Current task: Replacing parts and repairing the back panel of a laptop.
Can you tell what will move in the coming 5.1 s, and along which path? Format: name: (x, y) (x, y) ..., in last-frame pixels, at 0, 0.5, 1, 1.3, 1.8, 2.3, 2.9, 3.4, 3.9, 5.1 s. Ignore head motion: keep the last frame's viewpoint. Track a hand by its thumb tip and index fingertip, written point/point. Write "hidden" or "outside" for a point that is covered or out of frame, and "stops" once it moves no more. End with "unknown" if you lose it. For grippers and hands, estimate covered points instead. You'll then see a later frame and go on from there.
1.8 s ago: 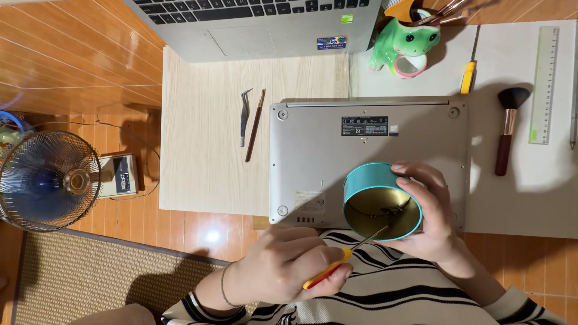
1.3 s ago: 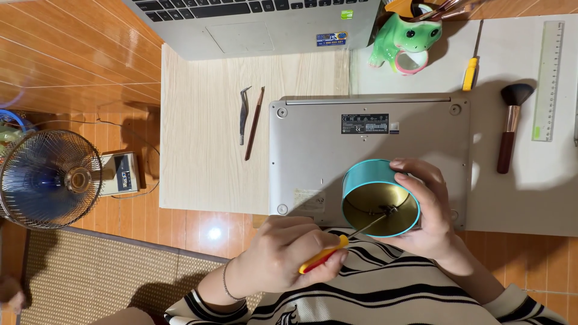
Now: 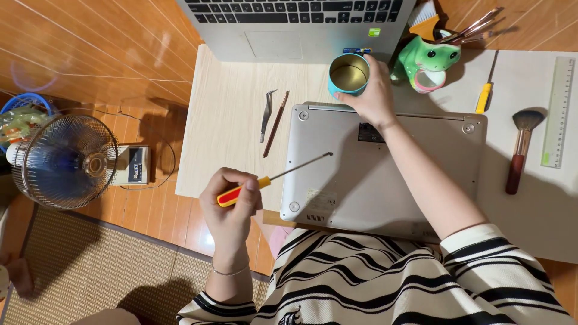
yellow and red screwdriver: (264, 182) (274, 174) (361, 149) (408, 133) (435, 124) (434, 123) (433, 124) (431, 123) (359, 136) (441, 122)
closed silver laptop: (383, 172) (383, 172) (386, 170) (383, 168) (385, 162) (388, 162) (388, 162) (388, 162) (387, 166) (359, 176)
left hand: (252, 179)/(252, 186) (264, 169)/(262, 178) (357, 145)/(351, 151) (404, 126)/(399, 134) (436, 116)/(428, 126) (434, 115)/(427, 125) (435, 117)/(426, 125) (432, 117)/(424, 124) (354, 141)/(354, 133) (442, 127)/(432, 125)
right hand: (337, 95)/(365, 55) (380, 129)/(400, 97) (484, 146)/(495, 138) (481, 139)/(489, 129) (480, 135)/(486, 130) (479, 136)/(485, 129) (480, 139)/(485, 131) (470, 138)/(473, 130) (469, 138)/(498, 120) (436, 146)/(460, 125)

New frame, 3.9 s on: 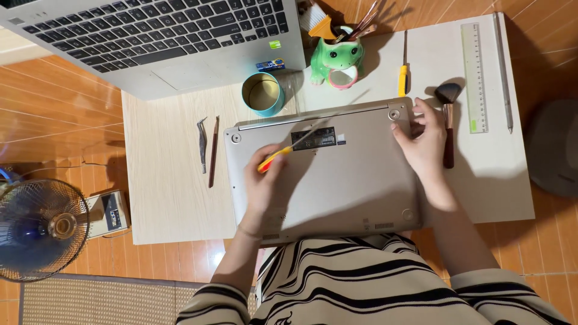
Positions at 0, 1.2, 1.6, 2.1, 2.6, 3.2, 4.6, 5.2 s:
yellow and red screwdriver: (286, 151) (351, 122) hidden hidden hidden hidden hidden hidden
closed silver laptop: (322, 172) (300, 187) stops
left hand: (281, 157)/(281, 149) (352, 128)/(345, 126) (354, 124)/(345, 125) (380, 122)/(380, 121) (402, 130)/(404, 129) (400, 123)/(398, 117) (403, 130)/(407, 123) (383, 121)/(388, 113)
right hand: (394, 124)/(415, 102) (367, 139)/(383, 114) (363, 141)/(380, 116) (365, 144)/(378, 134) (370, 139)/(380, 120) (366, 141)/(379, 125) (369, 141)/(377, 129) (365, 140)/(382, 131)

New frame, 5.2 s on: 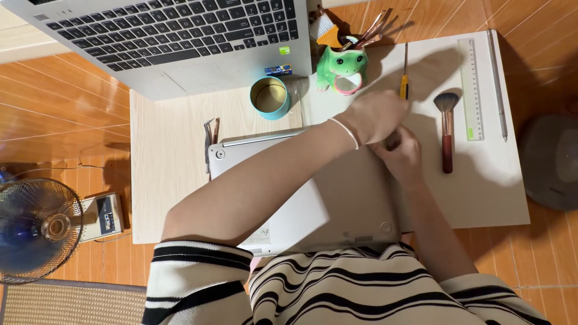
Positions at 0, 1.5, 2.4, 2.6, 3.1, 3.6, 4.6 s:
yellow and red screwdriver: hidden (346, 129) (329, 154) (330, 150) (352, 130) hidden hidden
left hand: (389, 124)/(393, 117) (346, 133)/(346, 132) (330, 163)/(335, 147) (332, 158)/(333, 142) (351, 136)/(340, 139) (369, 130)/(357, 132) (382, 127)/(382, 122)
right hand: (370, 143)/(386, 135) (374, 139)/(387, 108) (389, 133)/(384, 128) (383, 136)/(378, 129) (375, 135)/(368, 125) (375, 137)/(372, 126) (373, 138)/(373, 133)

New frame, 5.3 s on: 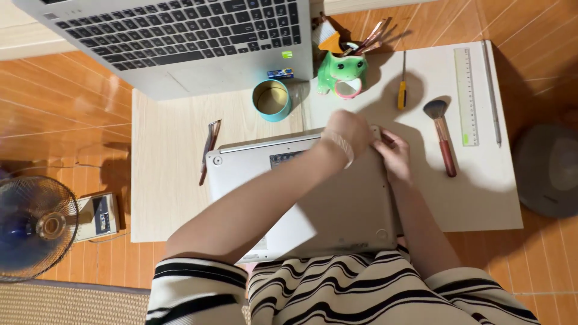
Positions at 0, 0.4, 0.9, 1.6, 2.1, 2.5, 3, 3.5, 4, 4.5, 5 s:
yellow and red screwdriver: hidden (214, 209) (205, 231) (227, 208) (221, 199) (215, 202) (215, 206) (214, 207) (208, 207) (235, 201) (266, 231)
teal tin of screws: (272, 100) (272, 100) (272, 100) (272, 100) (272, 100) (272, 100) (272, 100) (273, 105) (294, 133) (334, 185) (333, 197)
closed silver laptop: (303, 193) (307, 194) (295, 202) (317, 190) (328, 184) (327, 179) stops
left hand: (361, 139)/(355, 138) (224, 202)/(223, 199) (213, 223)/(214, 211) (236, 205)/(242, 197) (232, 193)/(243, 186) (222, 193)/(235, 185) (218, 197)/(232, 188) (219, 198)/(233, 191) (207, 199)/(221, 186) (224, 220)/(231, 204) (269, 248)/(256, 232)
right hand: (374, 139)/(374, 126) (373, 141)/(376, 126) (359, 168)/(361, 136) (369, 202)/(391, 161) (377, 169)/(398, 134) (337, 97)/(377, 51) (330, 113)/(342, 102) (270, 125)/(287, 82) (290, 160)/(307, 110) (335, 214)/(350, 161) (330, 220)/(349, 175)

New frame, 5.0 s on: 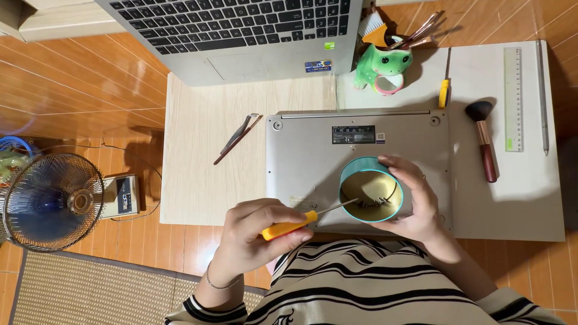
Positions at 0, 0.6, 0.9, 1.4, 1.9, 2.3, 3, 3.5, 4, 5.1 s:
yellow and red screwdriver: (308, 218) (331, 220) (334, 218) (332, 211) (304, 202) (275, 187) (243, 177) (231, 183) (230, 184) (224, 187)
teal tin of screws: (371, 190) (366, 194) (365, 193) (365, 192) (354, 179) (343, 155) (326, 86) (331, 81) stops
left hand: (310, 235)/(298, 218) (341, 232)/(323, 212) (346, 228)/(326, 211) (340, 223)/(322, 208) (304, 207)/(292, 199) (264, 186)/(264, 184) (224, 178)/(230, 177) (212, 183)/(219, 182) (208, 185)/(218, 184) (199, 187)/(217, 188)
right hand: (364, 214)/(391, 169) (360, 213)/(386, 173) (359, 213)/(385, 173) (358, 213)/(384, 171) (350, 204)/(370, 157) (341, 182)/(354, 131) (317, 105)/(340, 70) (319, 122)/(342, 87) (309, 235)/(304, 203) (306, 228)/(300, 197)

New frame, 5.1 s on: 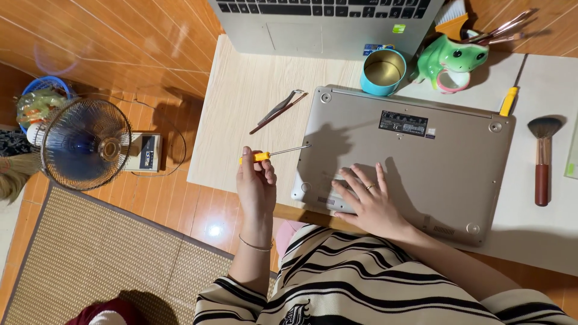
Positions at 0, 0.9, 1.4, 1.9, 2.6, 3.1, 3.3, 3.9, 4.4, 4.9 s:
yellow and red screwdriver: (266, 156) (179, 201) (183, 184) (204, 177) (270, 182) (294, 179) (318, 179) (384, 179) (380, 155) (374, 133)
left hand: (242, 150)/(258, 155) (159, 209)/(173, 207) (175, 177)/(179, 183) (187, 174)/(194, 178) (259, 170)/(264, 175) (284, 164)/(288, 174) (311, 163)/(313, 172) (383, 160)/(378, 169) (375, 137)/(374, 146) (368, 117)/(368, 126)
right hand: (335, 215)/(335, 183) (331, 204)/(332, 181) (333, 203)/(333, 180) (332, 203)/(333, 180) (330, 205)/(334, 179) (396, 215)/(411, 195) (437, 223)/(444, 214) (522, 250)/(520, 241) (519, 204)/(520, 200) (471, 177)/(473, 167)

